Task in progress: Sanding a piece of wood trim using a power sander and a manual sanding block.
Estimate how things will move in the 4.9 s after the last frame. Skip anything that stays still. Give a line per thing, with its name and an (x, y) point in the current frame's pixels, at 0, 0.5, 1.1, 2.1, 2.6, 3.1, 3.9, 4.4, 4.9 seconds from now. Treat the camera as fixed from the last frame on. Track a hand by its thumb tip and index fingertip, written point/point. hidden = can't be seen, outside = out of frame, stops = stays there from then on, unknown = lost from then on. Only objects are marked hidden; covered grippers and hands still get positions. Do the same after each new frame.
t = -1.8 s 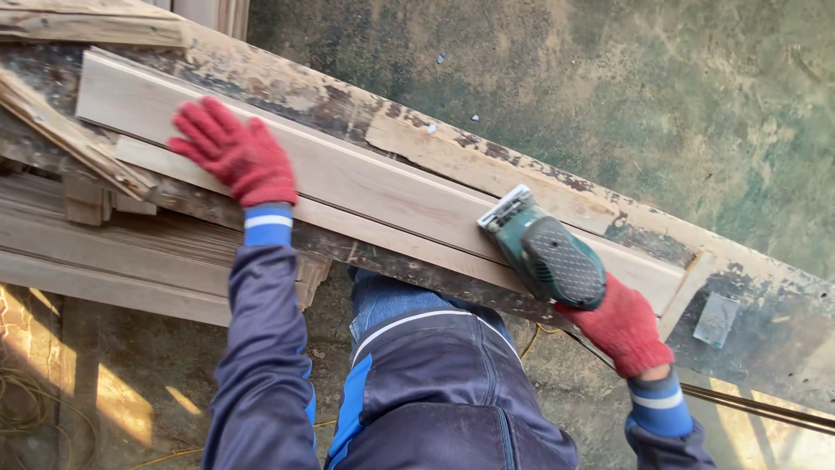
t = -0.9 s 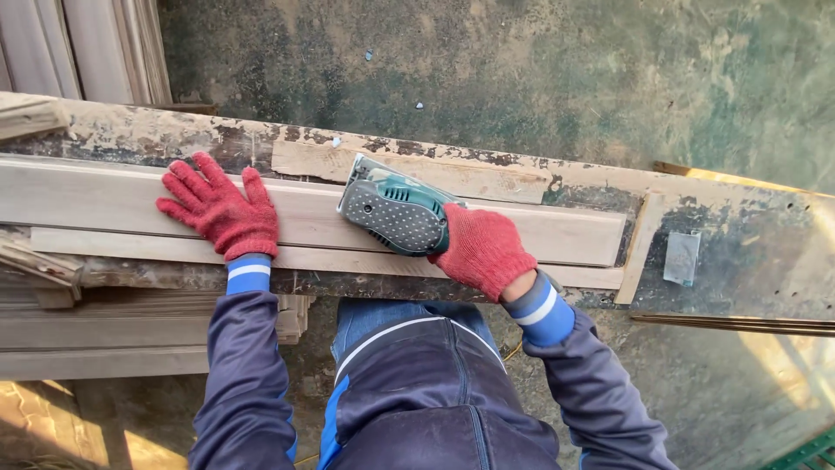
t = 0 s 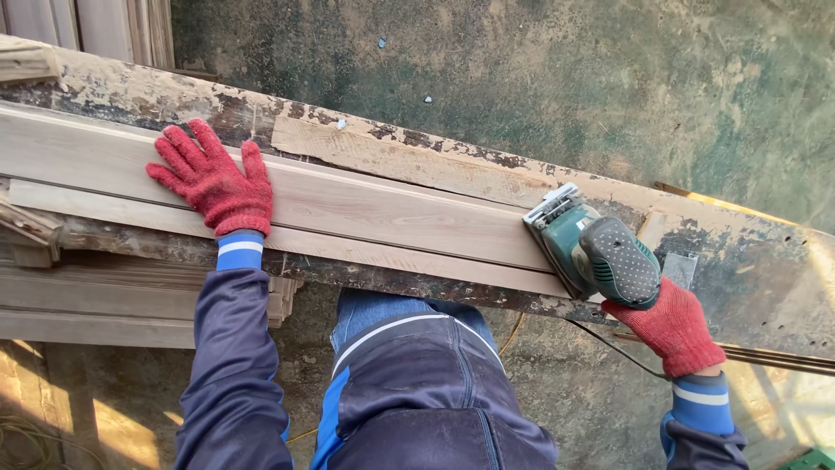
teal power sander: (594, 253) (465, 231) (356, 200) (620, 254) (490, 267) (342, 215) (549, 255) (621, 260) (457, 237)
left hand: (250, 141)/(190, 119) (250, 140)/(191, 115) (243, 129)/(194, 107) (229, 140)/(179, 117) (226, 131)/(174, 105) (236, 128)/(192, 101) (218, 140)/(175, 112) (221, 141)/(179, 112) (225, 137)/(183, 107)
right hand: (605, 309)/(632, 288) (488, 278)/(518, 252) (393, 240)/(414, 218) (628, 304)/(650, 300) (513, 312)/(536, 284) (384, 260)/(396, 239) (548, 303)/(576, 282) (603, 305)/(616, 308) (453, 289)/(483, 268)

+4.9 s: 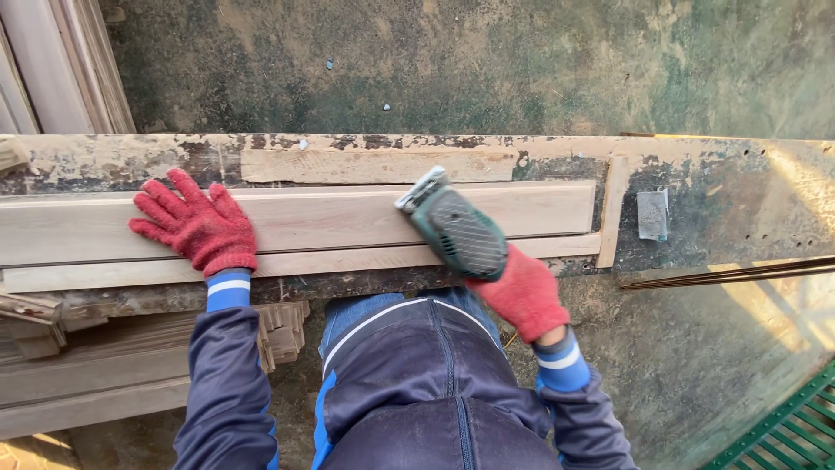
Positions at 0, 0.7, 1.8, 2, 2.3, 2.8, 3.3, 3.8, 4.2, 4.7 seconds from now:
teal power sander: (454, 227) (447, 222) (485, 226) (400, 229) (343, 224) (484, 220) (601, 214) (510, 223) (383, 225) (329, 215)
left hand: (218, 187)/(174, 169) (221, 184)/(177, 168) (215, 185)/(170, 170) (214, 180)/(172, 166) (212, 179)/(171, 164) (210, 185)/(167, 168) (207, 191)/(167, 172) (206, 183)/(164, 166) (205, 182)/(167, 162) (199, 198)/(161, 170)
right hand: (462, 275)/(485, 250) (455, 274)/(481, 247) (489, 273)/(518, 259) (404, 279)/(436, 262) (379, 260)/(394, 238) (512, 257)/(531, 230) (624, 260)/(644, 237) (533, 261)/(555, 235) (414, 259)/(426, 232) (381, 245)/(387, 224)

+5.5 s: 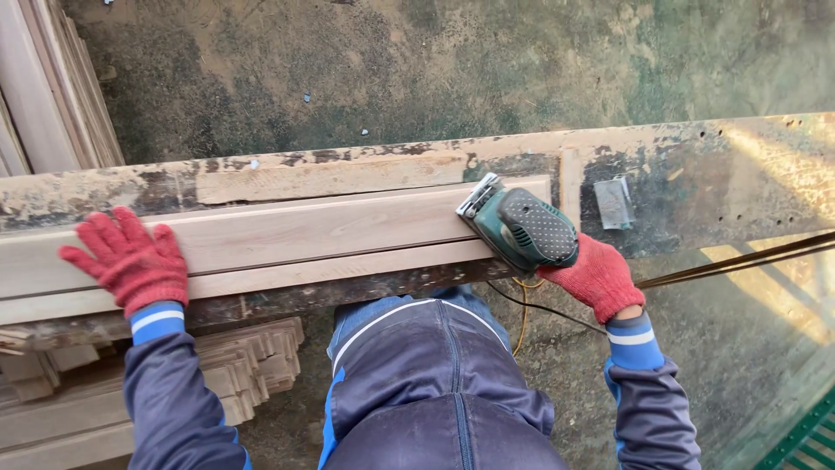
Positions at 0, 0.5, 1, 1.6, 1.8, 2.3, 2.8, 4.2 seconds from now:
teal power sander: (519, 226) (658, 235) (712, 201) (707, 195) stops
small gray sanding block: (614, 204) (614, 204) (614, 204) (586, 210) (542, 197) (413, 193) (450, 188) (451, 190)
left hand: (162, 224)/(116, 201) (338, 230)/(301, 218) (364, 240)/(319, 226) (216, 243)/(171, 241) (170, 230)/(120, 211) (178, 216)/(133, 184) (173, 214)/(133, 184) (168, 213)/(130, 184)
right hand: (539, 273)/(563, 249) (687, 287)/(694, 278) (721, 228)/(730, 236) (575, 217)/(591, 205) (524, 205)/(530, 190) (400, 206)/(418, 174) (418, 207)/(448, 177) (427, 215)/(435, 183)

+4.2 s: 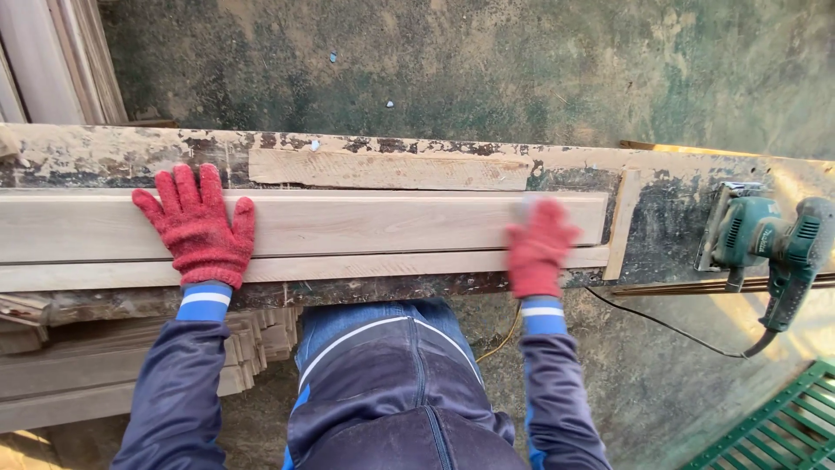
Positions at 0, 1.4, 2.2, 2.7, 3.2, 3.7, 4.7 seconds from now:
small gray sanding block: (536, 210) (368, 225) (572, 216) (578, 208) (493, 210) (453, 218) (538, 230)
right hand: (507, 232)/(522, 200) (362, 264)/(373, 210) (541, 226)/(566, 205) (543, 216)/(573, 195) (477, 230)/(485, 196) (445, 243)/(468, 202) (525, 246)/(545, 216)

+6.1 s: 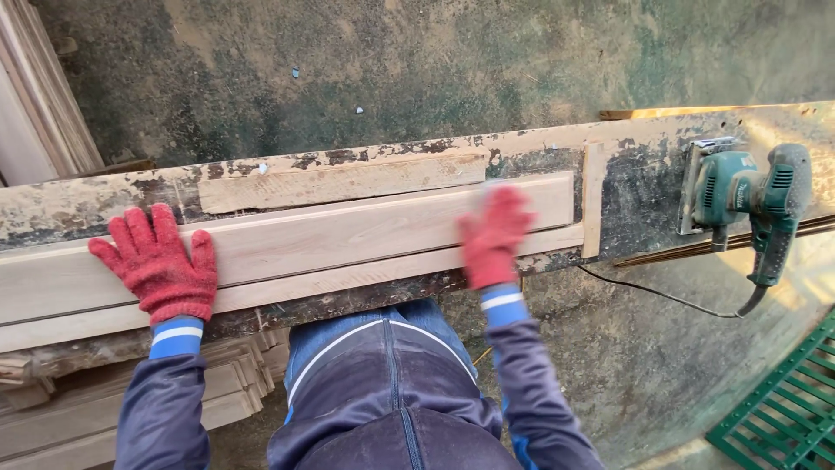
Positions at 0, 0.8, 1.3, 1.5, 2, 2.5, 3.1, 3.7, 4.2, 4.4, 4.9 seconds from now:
small gray sanding block: (493, 197) (476, 215) (328, 246) (513, 208) (290, 248) (107, 279) (79, 258) (180, 246) (296, 216) (186, 266) (230, 255)
left hand: (203, 232)/(158, 203) (204, 236)/(160, 208) (212, 235)/(166, 207) (209, 238)/(163, 209) (174, 242)/(129, 203) (1, 228)/outside outside outside outside (1, 229)/outside (72, 213)/(17, 187)
right hand: (464, 221)/(497, 191) (460, 246)/(477, 205) (328, 284)/(329, 229) (476, 232)/(506, 200) (283, 279)/(299, 229) (113, 330)/(117, 265) (82, 311)/(86, 247) (155, 288)/(173, 238) (256, 245)/(286, 208) (186, 307)/(194, 252) (229, 299)/(231, 242)

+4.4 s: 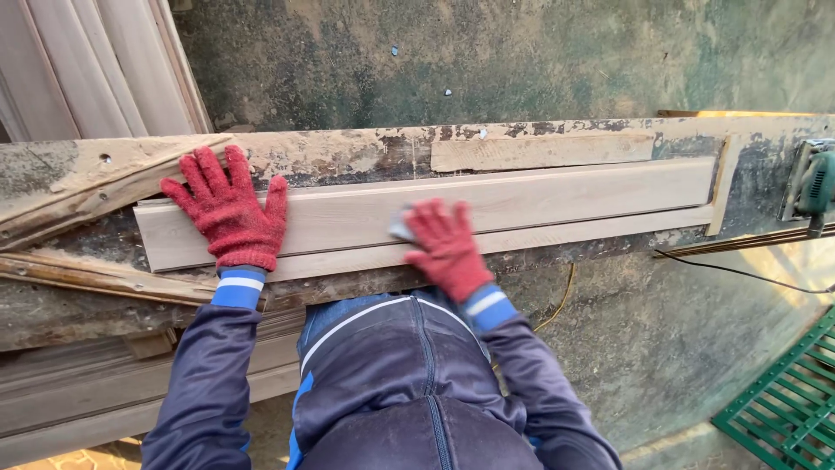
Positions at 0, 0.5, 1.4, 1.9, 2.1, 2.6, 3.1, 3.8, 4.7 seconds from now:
small gray sanding block: (407, 225) (452, 216) (703, 190) (685, 182) (577, 194) (572, 198) (593, 194) (651, 189) (656, 208)
left hand: (286, 180)/(232, 149) (331, 170)/(315, 143) (499, 185)/(468, 155) (500, 180)/(465, 151) (499, 181)/(464, 152) (497, 181)/(463, 151) (495, 177)/(459, 148) (486, 176)/(460, 139) (496, 174)/(459, 146)
right hand: (407, 261)/(413, 212) (451, 255)/(452, 205) (666, 206)/(689, 180) (651, 201)/(674, 173) (568, 227)/(582, 183) (566, 230)/(577, 186) (580, 227)/(598, 184) (633, 209)/(661, 177) (640, 223)/(651, 200)

